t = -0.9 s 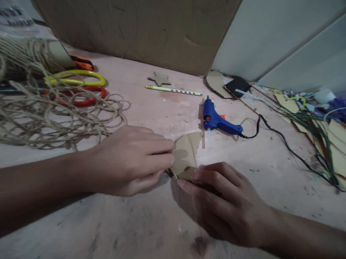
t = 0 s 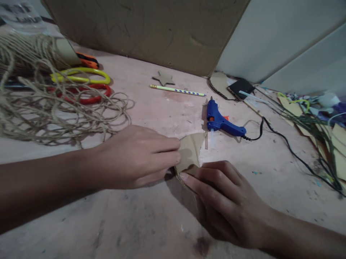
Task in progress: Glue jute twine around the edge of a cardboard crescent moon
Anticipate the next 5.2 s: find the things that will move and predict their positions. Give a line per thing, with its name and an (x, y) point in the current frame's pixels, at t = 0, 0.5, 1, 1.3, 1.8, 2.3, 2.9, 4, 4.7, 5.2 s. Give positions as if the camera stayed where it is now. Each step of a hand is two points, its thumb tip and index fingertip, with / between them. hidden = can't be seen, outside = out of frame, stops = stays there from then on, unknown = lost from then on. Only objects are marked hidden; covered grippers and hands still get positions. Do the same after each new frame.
loose tangle of jute twine: (70, 112) (66, 113) (61, 113) (60, 113) (61, 113) (62, 114) (65, 113) (71, 113) (70, 112) (55, 111)
right hand: (205, 195)/(181, 180) (208, 194)/(180, 181) (203, 196)/(179, 179) (202, 196)/(179, 179) (200, 199)/(178, 180) (206, 195)/(181, 180) (195, 200)/(176, 176) (200, 202)/(186, 193) (196, 189)/(182, 171) (190, 186)/(176, 168)

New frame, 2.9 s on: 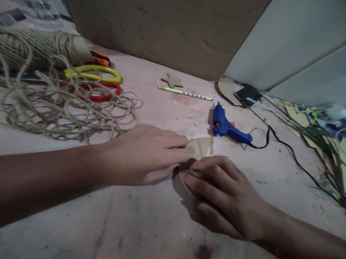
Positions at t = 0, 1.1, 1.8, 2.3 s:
loose tangle of jute twine: (78, 108) (85, 108) (84, 107) (71, 105)
right hand: (200, 206)/(180, 179) (204, 208)/(190, 197) (200, 194)/(188, 175) (194, 191)/(182, 171)

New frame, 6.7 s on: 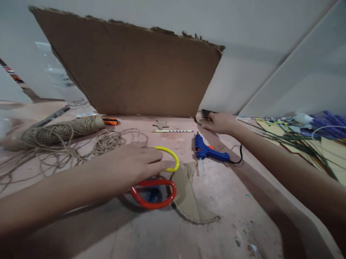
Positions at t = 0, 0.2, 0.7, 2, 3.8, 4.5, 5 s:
cardboard crescent moon with twine edging: (185, 196) (185, 196) (185, 196) (185, 196) (185, 196) (191, 198) (191, 189)
scissors with red and yellow handles: (143, 178) (144, 179) (132, 130) (113, 123) (187, 211) (221, 167) (229, 192)
large cardboard sheet: (138, 72) (138, 72) (152, 100) (144, 74) (151, 98) stops
loose tangle of jute twine: (103, 146) (103, 146) (103, 146) (103, 146) (103, 146) (107, 156) (112, 155)
plain cardboard crescent moon: (202, 119) (203, 118) (217, 117) (217, 123) stops
small black sheet: (208, 114) (208, 112) hidden (226, 122) stops
left hand: (150, 168)/(171, 169) (150, 167)/(173, 170) (141, 112)/(150, 112) (135, 101)/(146, 104) outside (171, 194)/(173, 197) (179, 181)/(170, 188)
right hand: (205, 127)/(208, 121) (204, 126)/(206, 118) (220, 111)/(222, 108) (192, 84)/(196, 83) (196, 210)/(187, 208) (219, 198)/(212, 161) (232, 201)/(229, 182)

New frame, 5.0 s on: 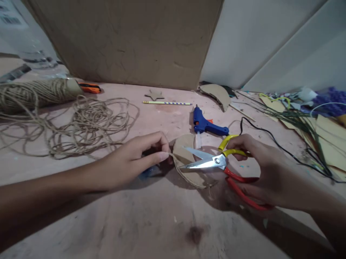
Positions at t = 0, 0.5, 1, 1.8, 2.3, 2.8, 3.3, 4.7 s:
cardboard crescent moon with twine edging: (185, 161) (189, 157) (187, 149) (186, 151) (185, 164) (186, 164) (185, 175) (181, 188)
scissors with red and yellow handles: (223, 163) (215, 163) (214, 164) (214, 169) (223, 160) (213, 173) (236, 135) (183, 92)
left hand: (173, 153)/(162, 161) (182, 161)/(160, 161) (182, 166)/(162, 166) (180, 169)/(164, 168) (167, 174)/(161, 180) (168, 164)/(172, 167) (164, 166)/(177, 165) (166, 174)/(159, 182)
right hand: (224, 171)/(224, 154) (216, 173)/(217, 156) (217, 176)/(216, 165) (219, 181)/(219, 173) (217, 169)/(226, 165) (215, 172)/(218, 172) (230, 143)/(243, 135) (184, 96)/(186, 91)

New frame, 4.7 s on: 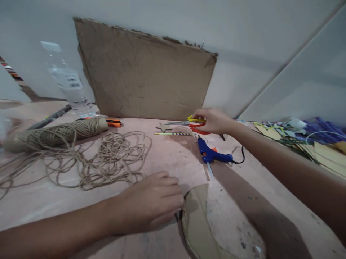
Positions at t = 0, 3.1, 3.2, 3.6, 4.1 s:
cardboard crescent moon with twine edging: (195, 222) (195, 222) (195, 222) (195, 222) (184, 242)
scissors with red and yellow handles: (190, 124) (174, 129) stops
blue hot glue gun: (210, 153) (210, 153) (210, 153) (210, 153) (223, 145)
large cardboard sheet: (149, 78) (154, 72) (153, 77) (157, 82) (157, 82)
left hand: (180, 206)/(173, 214) (174, 49)/(158, 35) (175, 53)/(158, 32) (197, 163)/(192, 154) outside

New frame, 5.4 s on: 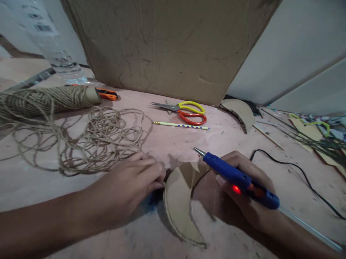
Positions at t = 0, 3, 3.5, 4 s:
blue hot glue gun: (238, 180) (247, 189) (253, 187) (260, 179)
right hand: (218, 177)/(221, 182) (216, 184)/(220, 191) (216, 182)/(222, 187) (224, 177)/(226, 181)

